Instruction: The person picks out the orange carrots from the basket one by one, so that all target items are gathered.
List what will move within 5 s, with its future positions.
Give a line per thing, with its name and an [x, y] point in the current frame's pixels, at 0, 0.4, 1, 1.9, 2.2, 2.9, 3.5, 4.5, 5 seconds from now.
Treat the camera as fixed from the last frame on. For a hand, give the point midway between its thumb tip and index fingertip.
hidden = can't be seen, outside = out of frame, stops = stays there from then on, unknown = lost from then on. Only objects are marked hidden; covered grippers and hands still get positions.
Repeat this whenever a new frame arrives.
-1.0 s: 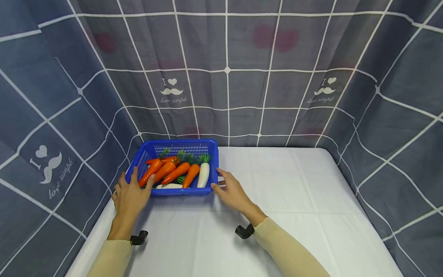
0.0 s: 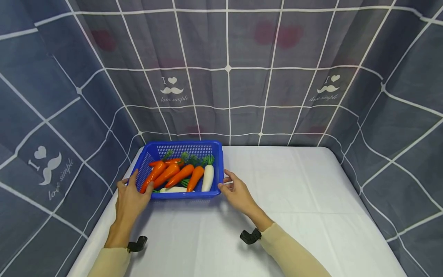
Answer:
blue plastic basket: [179, 170] [185, 173] [195, 177] [213, 186] [216, 188] stops
orange carrot: [167, 175] [167, 175] [167, 175] [167, 175] [167, 175] [167, 175] [167, 175] [201, 190] [213, 182]
left hand: [139, 178] [145, 182] [153, 186] [167, 189] [170, 189] [178, 181] stops
right hand: [219, 178] [227, 180] [236, 185] [257, 191] [260, 192] [229, 181] [204, 187] [202, 190] [217, 184]

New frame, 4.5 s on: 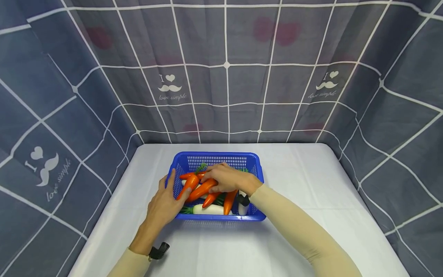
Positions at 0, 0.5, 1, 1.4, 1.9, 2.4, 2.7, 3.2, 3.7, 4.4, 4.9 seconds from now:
orange carrot: [203, 189] [215, 180] [232, 165] [252, 158] [268, 169] [268, 179] stops
left hand: [178, 180] [178, 182] [173, 180] [173, 177] [174, 176] [174, 175] [174, 175] [173, 174] [171, 176] stops
right hand: [202, 189] [216, 183] [237, 170] [258, 164] [272, 175] [271, 183] [271, 182] [270, 172] [252, 158] [210, 166] [192, 175]

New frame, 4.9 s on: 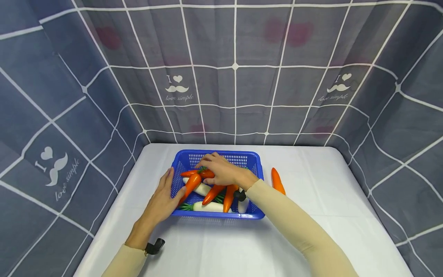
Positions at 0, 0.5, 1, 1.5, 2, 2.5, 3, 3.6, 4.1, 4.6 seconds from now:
orange carrot: [191, 185] [191, 185] [193, 187] [195, 185] [198, 180] [205, 174] [213, 167] [226, 162] [239, 159] [256, 157]
right hand: [197, 176] [188, 183] [189, 188] [194, 185] [201, 180] [208, 175] [217, 170] [227, 166] [241, 164] [258, 162]

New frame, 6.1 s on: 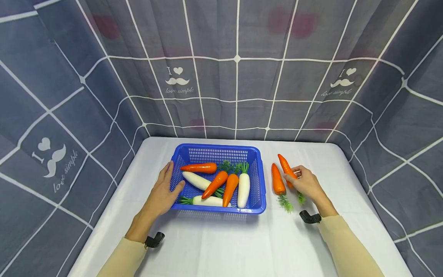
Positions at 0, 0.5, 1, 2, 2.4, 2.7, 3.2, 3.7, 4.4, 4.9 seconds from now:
orange carrot: [287, 171] [287, 176] [287, 179] stops
right hand: [288, 175] [289, 179] [288, 179] [290, 178] [287, 170] [277, 164] [249, 161] [223, 168] [211, 185] [213, 187]

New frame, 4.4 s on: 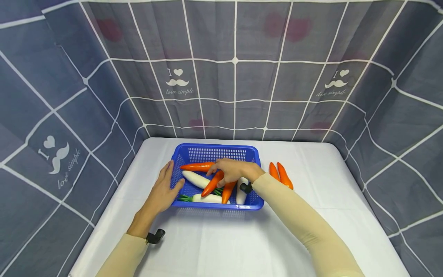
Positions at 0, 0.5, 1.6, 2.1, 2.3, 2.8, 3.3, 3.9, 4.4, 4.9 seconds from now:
orange carrot: [213, 183] [213, 183] [212, 180] [210, 174] [210, 172] [210, 165] [219, 157] [237, 152] [252, 150] [266, 153]
right hand: [210, 183] [212, 185] [210, 182] [209, 177] [208, 175] [212, 168] [220, 161] [236, 155] [251, 151] [266, 154]

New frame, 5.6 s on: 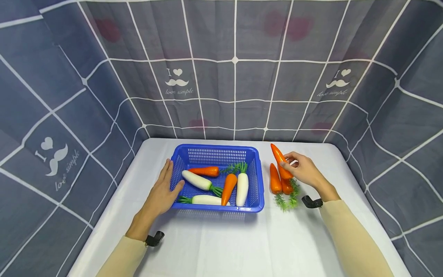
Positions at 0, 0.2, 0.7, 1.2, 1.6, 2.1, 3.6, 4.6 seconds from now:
orange carrot: [282, 162] [284, 163] [290, 168] [294, 174] [295, 178] [296, 179] [297, 183] [297, 183]
right hand: [281, 162] [283, 163] [289, 166] [295, 172] [296, 175] [297, 177] [268, 158] [214, 166]

